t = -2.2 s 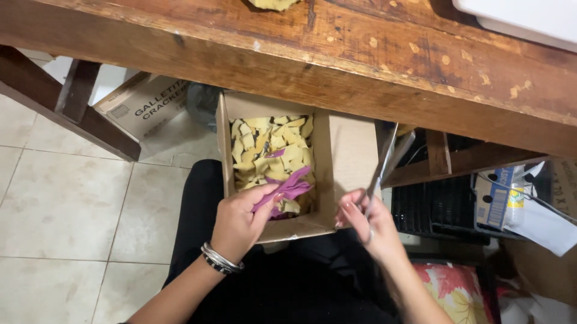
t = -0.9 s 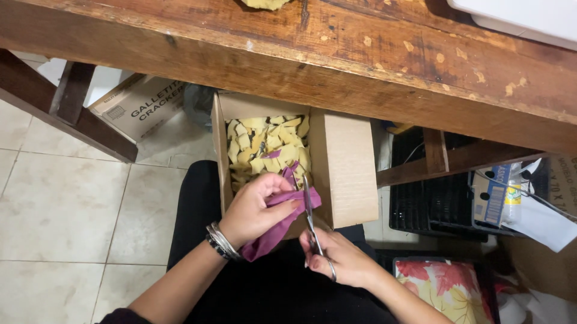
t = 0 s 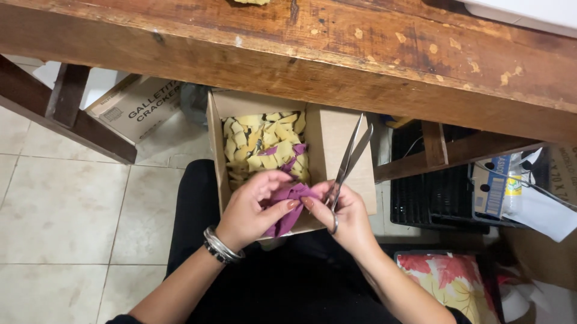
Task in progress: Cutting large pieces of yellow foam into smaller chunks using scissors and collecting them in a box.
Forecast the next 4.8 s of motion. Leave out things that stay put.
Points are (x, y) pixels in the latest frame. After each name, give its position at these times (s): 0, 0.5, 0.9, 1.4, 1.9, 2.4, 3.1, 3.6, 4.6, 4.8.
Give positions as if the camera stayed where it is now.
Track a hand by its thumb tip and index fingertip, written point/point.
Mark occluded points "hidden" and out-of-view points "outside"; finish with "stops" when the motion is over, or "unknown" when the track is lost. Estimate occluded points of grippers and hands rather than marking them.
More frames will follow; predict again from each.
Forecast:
metal scissors: (341, 178) (354, 176) (301, 222) (302, 219) (301, 214) (303, 211) (302, 208) (298, 211) (305, 215) (306, 217)
purple fabric piece: (288, 205) (278, 182) (272, 164) (273, 168) (279, 176) (287, 192) (277, 199) (271, 181) (299, 194) (290, 199)
left hand: (297, 205)/(291, 174) (279, 196)/(283, 173) (281, 189)/(276, 144) (279, 193)/(274, 142) (285, 198)/(278, 145) (293, 219)/(285, 151) (294, 224)/(268, 150) (297, 190)/(300, 164) (288, 197)/(286, 190) (294, 216)/(286, 189)
right hand: (304, 202)/(311, 193) (323, 206)/(317, 199) (296, 266)/(297, 246) (288, 256)/(309, 250) (290, 253)/(307, 248) (305, 254)/(291, 234) (293, 243)/(302, 245) (312, 255)/(309, 251) (292, 265)/(309, 243) (293, 260)/(315, 249)

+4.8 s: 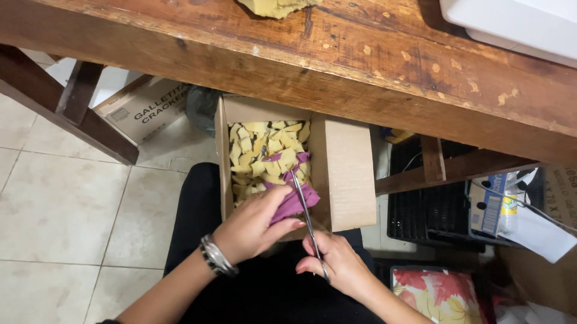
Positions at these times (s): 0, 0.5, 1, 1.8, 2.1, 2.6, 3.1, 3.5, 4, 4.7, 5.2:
metal scissors: (308, 223) (316, 235) (309, 231) (303, 227) (305, 227) (302, 226) (301, 227) (302, 229) (308, 224) (293, 237) (299, 235)
purple fabric piece: (294, 203) (283, 195) (285, 203) (289, 206) (275, 201) (290, 202) (295, 211) (291, 210) (275, 208) (283, 213) (274, 213)
left hand: (297, 221)/(290, 194) (279, 199)/(287, 181) (286, 216)/(283, 201) (292, 216)/(285, 201) (277, 209)/(277, 198) (291, 214)/(287, 195) (289, 218)/(291, 209) (282, 214)/(285, 203) (273, 209)/(278, 201) (279, 219)/(276, 211) (274, 214)/(273, 210)
right hand: (294, 265)/(315, 255) (313, 273)/(312, 260) (297, 272)/(315, 264) (294, 266)/(307, 258) (294, 264)/(310, 264) (294, 264)/(306, 257) (297, 264)/(303, 259) (292, 264)/(308, 264) (298, 258)/(311, 260) (287, 279)/(303, 268) (294, 274)/(309, 268)

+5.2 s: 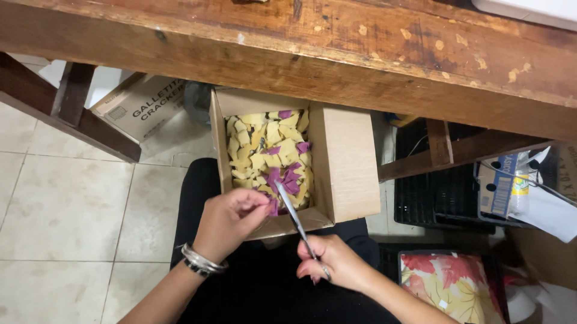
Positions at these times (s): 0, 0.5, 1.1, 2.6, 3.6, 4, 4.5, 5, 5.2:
metal scissors: (298, 227) (352, 208) (348, 210) (314, 215) (308, 224) (297, 226) (326, 208) (359, 204) (341, 212)
small yellow foam chunk: hidden hidden hidden hidden (286, 173) (279, 191) hidden hidden hidden
left hand: (271, 208)/(270, 203) (290, 187)/(293, 169) (276, 186)/(274, 198) (272, 159)/(280, 155) (290, 186)/(276, 176) (281, 202)/(271, 194) (277, 175)/(273, 159) (274, 201)/(276, 194) (286, 182)/(283, 172)
right hand: (294, 267)/(309, 260) (359, 246)/(336, 244) (353, 246)/(336, 248) (311, 251)/(319, 249) (309, 264)/(304, 247) (292, 269)/(305, 252) (336, 243)/(322, 244) (370, 236)/(340, 241) (346, 244)/(331, 248)

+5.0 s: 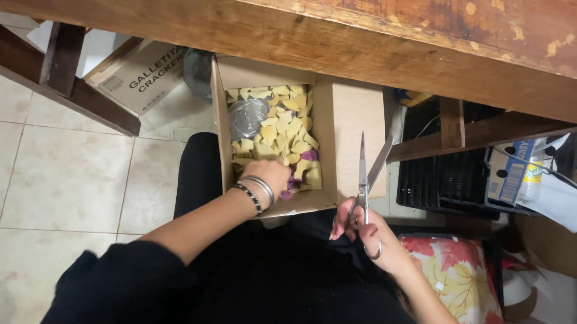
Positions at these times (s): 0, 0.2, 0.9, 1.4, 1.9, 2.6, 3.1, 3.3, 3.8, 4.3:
metal scissors: (363, 191) (343, 199) (305, 191) (390, 186) (341, 202) (331, 194) (366, 190) (340, 199) (303, 196) (330, 183)
small yellow foam chunk: hidden hidden hidden hidden hidden hidden hidden (279, 121) (294, 157) hidden
left hand: (274, 182)/(277, 176) (287, 164)/(284, 153) (282, 169)/(273, 142) (302, 170)/(304, 164) (288, 146)/(288, 144) (281, 146)/(275, 130) (265, 143)/(273, 138) (275, 133)/(282, 119) (291, 158)/(289, 153) (250, 150)/(248, 150)
right hand: (374, 227)/(341, 228) (347, 234)/(331, 236) (295, 233)/(314, 229) (407, 226)/(364, 218) (341, 240)/(329, 234) (327, 232)/(325, 232) (376, 233)/(343, 226) (340, 234)/(324, 232) (295, 232)/(298, 223) (340, 223)/(315, 223)

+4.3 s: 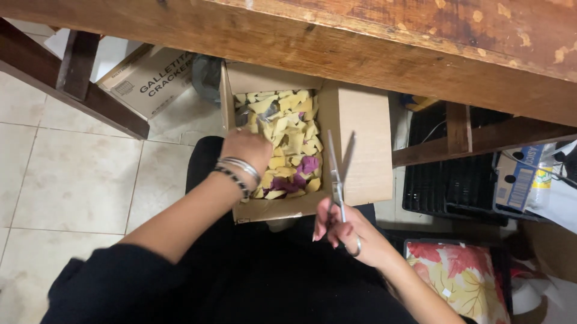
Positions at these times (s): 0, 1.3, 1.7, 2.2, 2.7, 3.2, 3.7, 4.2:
metal scissors: (337, 187) (329, 195) (366, 198) (348, 206) (346, 208) (328, 213) (314, 213) (318, 209)
small yellow foam strip: hidden hidden hidden hidden hidden hidden (297, 170) (283, 169)
left hand: (258, 154)/(256, 153) (291, 160)/(278, 138) (259, 177)/(257, 183) (256, 169)/(252, 181) (259, 171)/(257, 182) (257, 184)/(250, 188) (281, 175)/(280, 179) (277, 167)/(271, 173)
right hand: (348, 226)/(322, 227) (323, 232)/(322, 234) (381, 238)/(341, 235) (360, 243)/(334, 241) (353, 240)/(330, 240) (333, 246)/(318, 241) (315, 251)/(309, 241) (317, 242)/(318, 240)

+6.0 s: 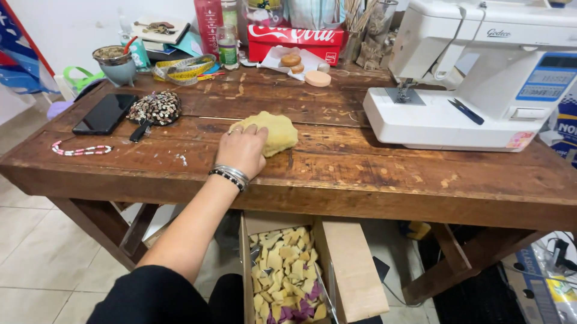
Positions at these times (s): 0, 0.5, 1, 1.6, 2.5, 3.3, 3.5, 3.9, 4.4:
large yellow foam piece: (267, 133) (280, 259) (270, 293) (272, 303) (278, 311) (268, 315) (267, 316) (264, 314) (266, 320)
left hand: (257, 150)/(264, 133) (251, 285)/(255, 269) (256, 323)/(256, 308) outside/(255, 313) outside/(258, 322) (256, 318)/(248, 288) (257, 320)/(252, 290) (255, 314)/(251, 287) (259, 322)/(249, 290)

